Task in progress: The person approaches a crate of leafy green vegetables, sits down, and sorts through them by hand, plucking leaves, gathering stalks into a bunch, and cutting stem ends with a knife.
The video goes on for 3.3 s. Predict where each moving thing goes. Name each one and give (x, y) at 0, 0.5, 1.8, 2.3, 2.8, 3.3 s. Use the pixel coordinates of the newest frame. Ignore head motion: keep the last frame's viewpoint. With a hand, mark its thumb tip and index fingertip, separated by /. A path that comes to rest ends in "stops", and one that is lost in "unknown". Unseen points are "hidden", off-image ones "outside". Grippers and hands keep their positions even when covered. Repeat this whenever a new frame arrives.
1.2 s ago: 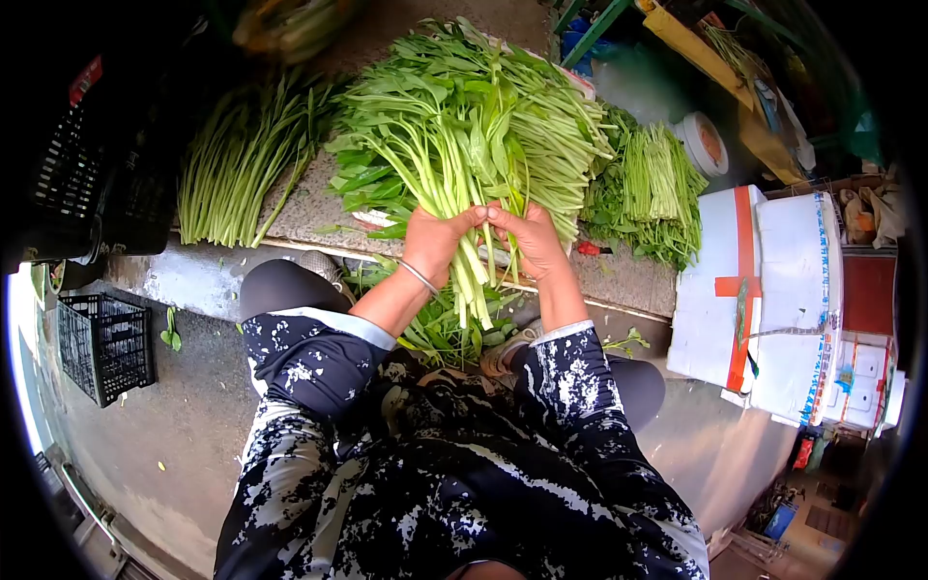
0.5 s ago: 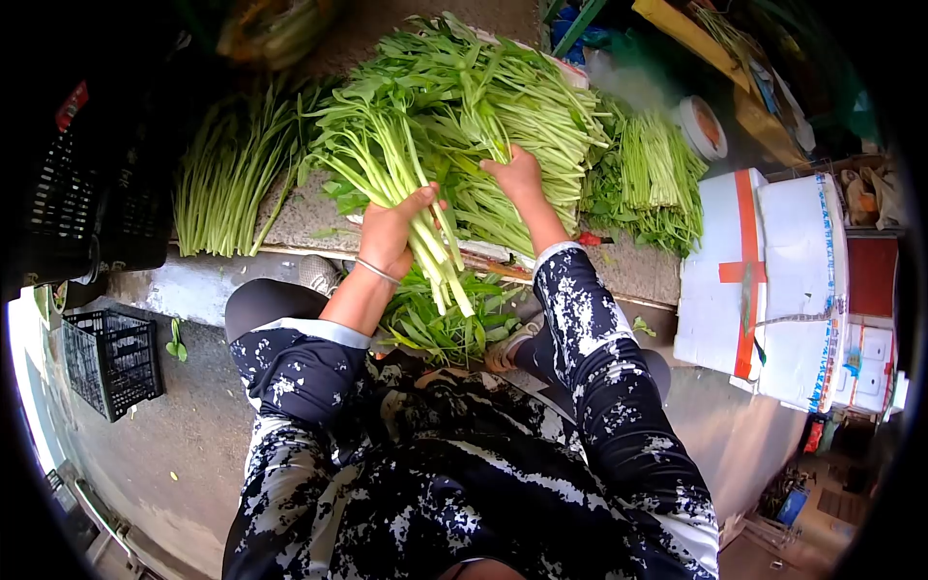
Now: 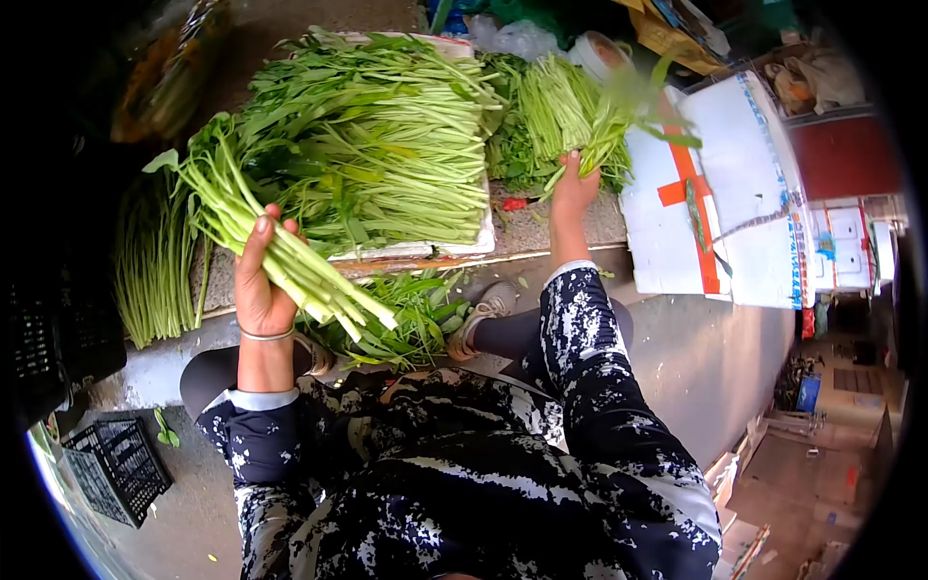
bunch of water spinach stalks: (261, 239) (300, 215) (261, 233) (287, 223) (332, 241) (265, 239)
thin leafy water spinach sprig: (616, 116) (592, 217) (567, 216) stops
long single water spinach stalk: hidden hidden (415, 157) (313, 170) hidden hidden
left hand: (263, 221)/(271, 209) (304, 206)/(308, 197) (302, 226)/(293, 211) (338, 231)/(323, 213) (378, 276)/(367, 253) (312, 247)/(297, 233)
right hand: (569, 156)/(576, 155) (568, 219)/(574, 220) (443, 229)/(441, 217) (405, 276)/(405, 259) (383, 254)/(369, 262) (421, 335)/(430, 334)

